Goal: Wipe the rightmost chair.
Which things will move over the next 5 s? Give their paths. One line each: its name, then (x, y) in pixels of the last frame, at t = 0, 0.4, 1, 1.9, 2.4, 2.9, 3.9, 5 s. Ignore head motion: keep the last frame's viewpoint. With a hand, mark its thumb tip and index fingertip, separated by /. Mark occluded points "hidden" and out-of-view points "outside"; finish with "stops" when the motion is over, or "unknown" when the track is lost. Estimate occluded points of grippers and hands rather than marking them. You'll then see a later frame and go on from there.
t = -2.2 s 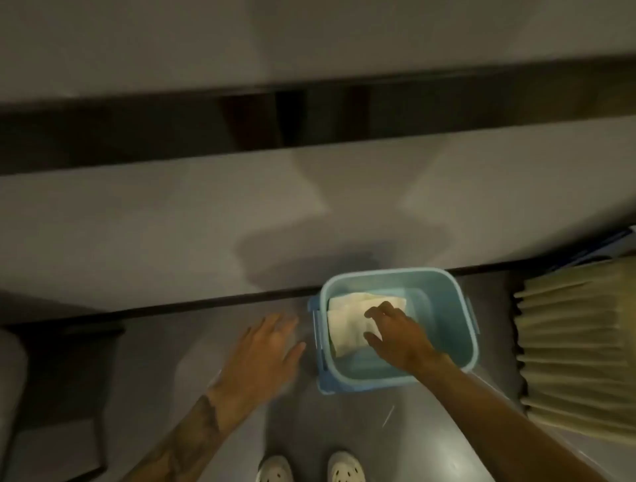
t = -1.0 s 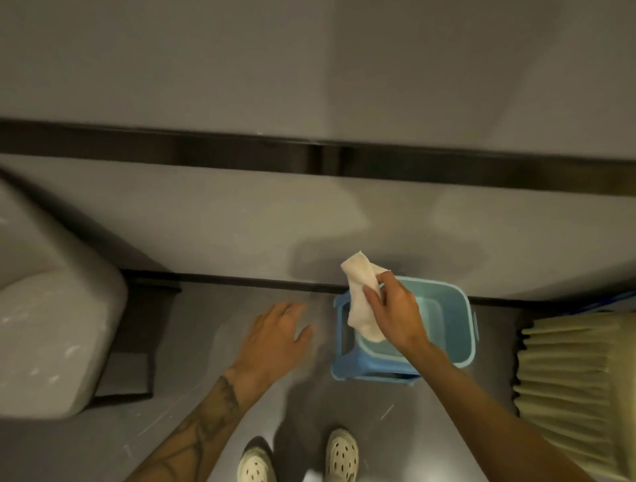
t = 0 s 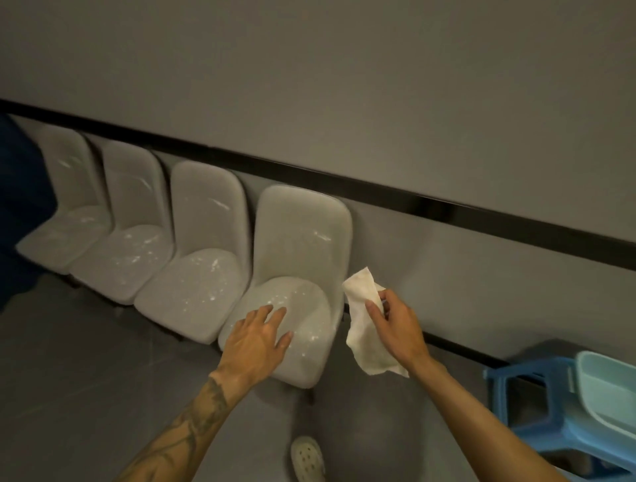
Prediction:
white towel: (369, 324) (306, 291) (291, 300) (304, 327) (312, 326) (307, 329) (305, 344) (320, 316)
left hand: (290, 330)/(282, 303) (238, 294)/(237, 277) (227, 296)/(235, 282) (250, 312)/(253, 305) stops
right hand: (368, 301)/(371, 302) (311, 275)/(313, 278) (299, 288)/(302, 291) (306, 321)/(315, 320) (310, 328)/(317, 325) (304, 327)/(312, 330) (306, 342)/(310, 346) (321, 316)/(323, 314)

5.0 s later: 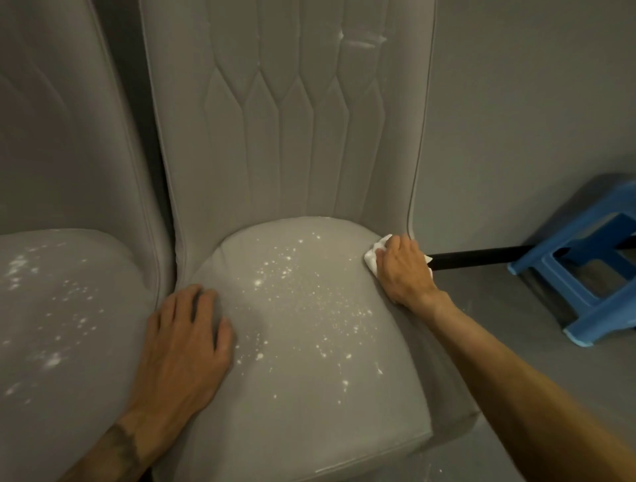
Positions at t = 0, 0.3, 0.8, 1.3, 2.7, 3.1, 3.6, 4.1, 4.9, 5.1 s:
white towel: (386, 256) (361, 254) (358, 243) (305, 240) (362, 297) (360, 315) (370, 340) (335, 342) (313, 281) (281, 306)
left hand: (223, 322)/(211, 303) (222, 322)/(211, 300) (221, 320)/(209, 298) (220, 322)/(210, 299) (221, 324)/(210, 300) (219, 325)/(209, 304) (220, 324)/(210, 302) (219, 325)/(211, 304) (208, 325)/(204, 316) (205, 324)/(195, 306)
right hand: (394, 250)/(386, 250) (362, 248)/(365, 252) (358, 235)/(359, 235) (294, 239)/(302, 239) (363, 287)/(370, 286) (363, 306)/(370, 305) (373, 330)/(377, 338) (332, 336)/(334, 345) (308, 270)/(315, 271) (278, 300)/(289, 303)

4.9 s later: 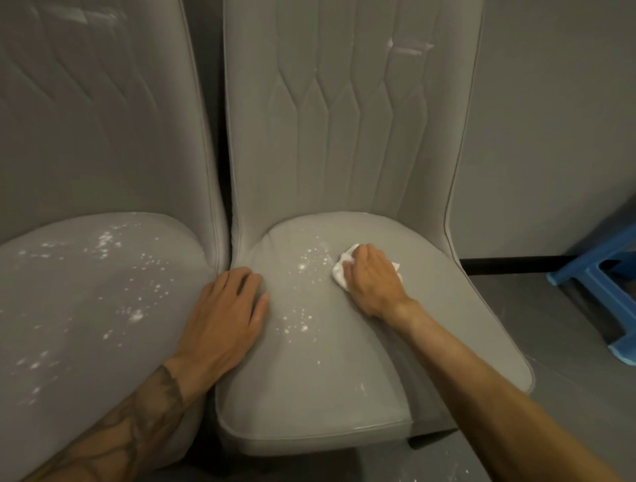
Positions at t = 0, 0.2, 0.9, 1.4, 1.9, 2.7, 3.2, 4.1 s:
white towel: (353, 267) (324, 286) (315, 245) (284, 251) (277, 258) (255, 299) (303, 290) (349, 315)
left hand: (262, 297)/(257, 291) (259, 296)/(248, 281) (256, 298)/(250, 281) (254, 299)/(248, 280) (254, 298)/(246, 282) (225, 306)/(231, 293) (230, 301)/(231, 294) (234, 306)/(229, 299)
right hand: (350, 257)/(355, 259) (323, 280)/(331, 285) (307, 242)/(314, 244) (282, 248)/(292, 250) (274, 255)/(282, 255) (253, 297)/(261, 294) (302, 281)/(312, 285) (348, 312)/(356, 306)

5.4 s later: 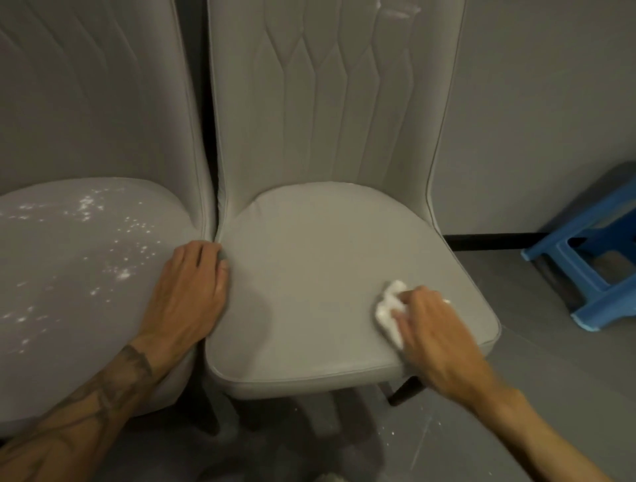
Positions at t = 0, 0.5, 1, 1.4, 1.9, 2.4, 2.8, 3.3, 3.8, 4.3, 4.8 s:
white towel: (396, 312) (265, 329) (224, 279) (212, 278) (219, 360) (234, 324) (335, 225) (346, 193) (351, 192) (342, 190) (319, 189)
left hand: (218, 263)/(214, 260) (197, 265)/(205, 260) (169, 294)/(183, 282) (177, 292)/(186, 279) (167, 306)/(184, 276) (167, 310)/(183, 282) (217, 253)/(215, 251) (237, 234)/(235, 228) (240, 234)/(238, 229) stops
right hand: (396, 312)/(398, 309) (256, 327)/(265, 326) (223, 279)/(234, 278) (207, 275)/(221, 272) (210, 361)/(218, 353) (227, 320)/(239, 318) (336, 211)/(338, 217) (353, 188)/(353, 182) (361, 198)/(362, 197) (343, 188)/(346, 187) (317, 185)/(318, 187)

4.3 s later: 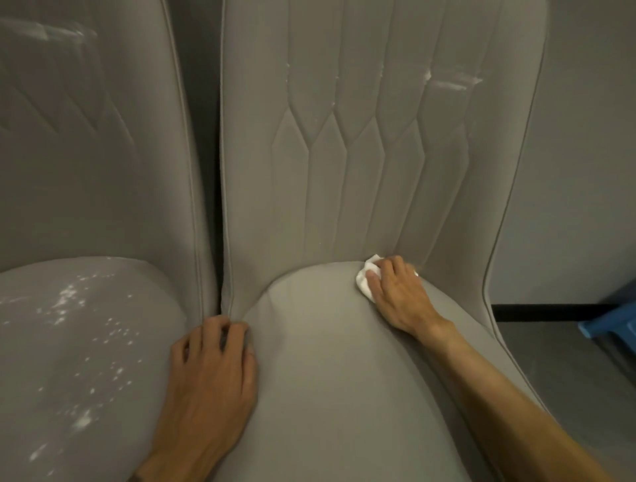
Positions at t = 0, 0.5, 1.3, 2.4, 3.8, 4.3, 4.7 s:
white towel: (374, 277) (344, 277) (319, 283) (271, 307) (259, 331) (373, 149) outside
left hand: (244, 353)/(241, 340) (246, 353)/(243, 340) (244, 351)/(241, 340) (243, 352)/(240, 340) (240, 345)/(239, 348) (263, 195)/(256, 165) (282, 57)/(276, 5)
right hand: (375, 276)/(378, 273) (343, 274)/(343, 272) (310, 286)/(314, 279) (268, 310)/(265, 301) (259, 312)/(255, 311) (389, 132)/(380, 127) (441, 8)/outside

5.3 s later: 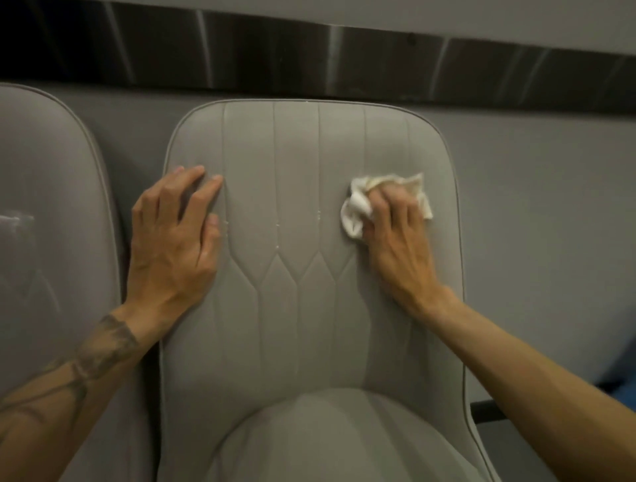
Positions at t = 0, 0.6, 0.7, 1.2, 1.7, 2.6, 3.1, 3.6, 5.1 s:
white towel: (378, 204) (393, 174) (398, 150) (384, 176) (385, 235) (376, 201) (361, 170) (340, 169) (337, 312)
right hand: (370, 222)/(369, 192) (388, 190)/(390, 165) (399, 157)/(403, 134) (376, 192)/(379, 164) (383, 245)/(383, 221) (368, 207)/(369, 184) (353, 172)/(361, 152) (331, 179)/(336, 153) (336, 323)/(328, 299)

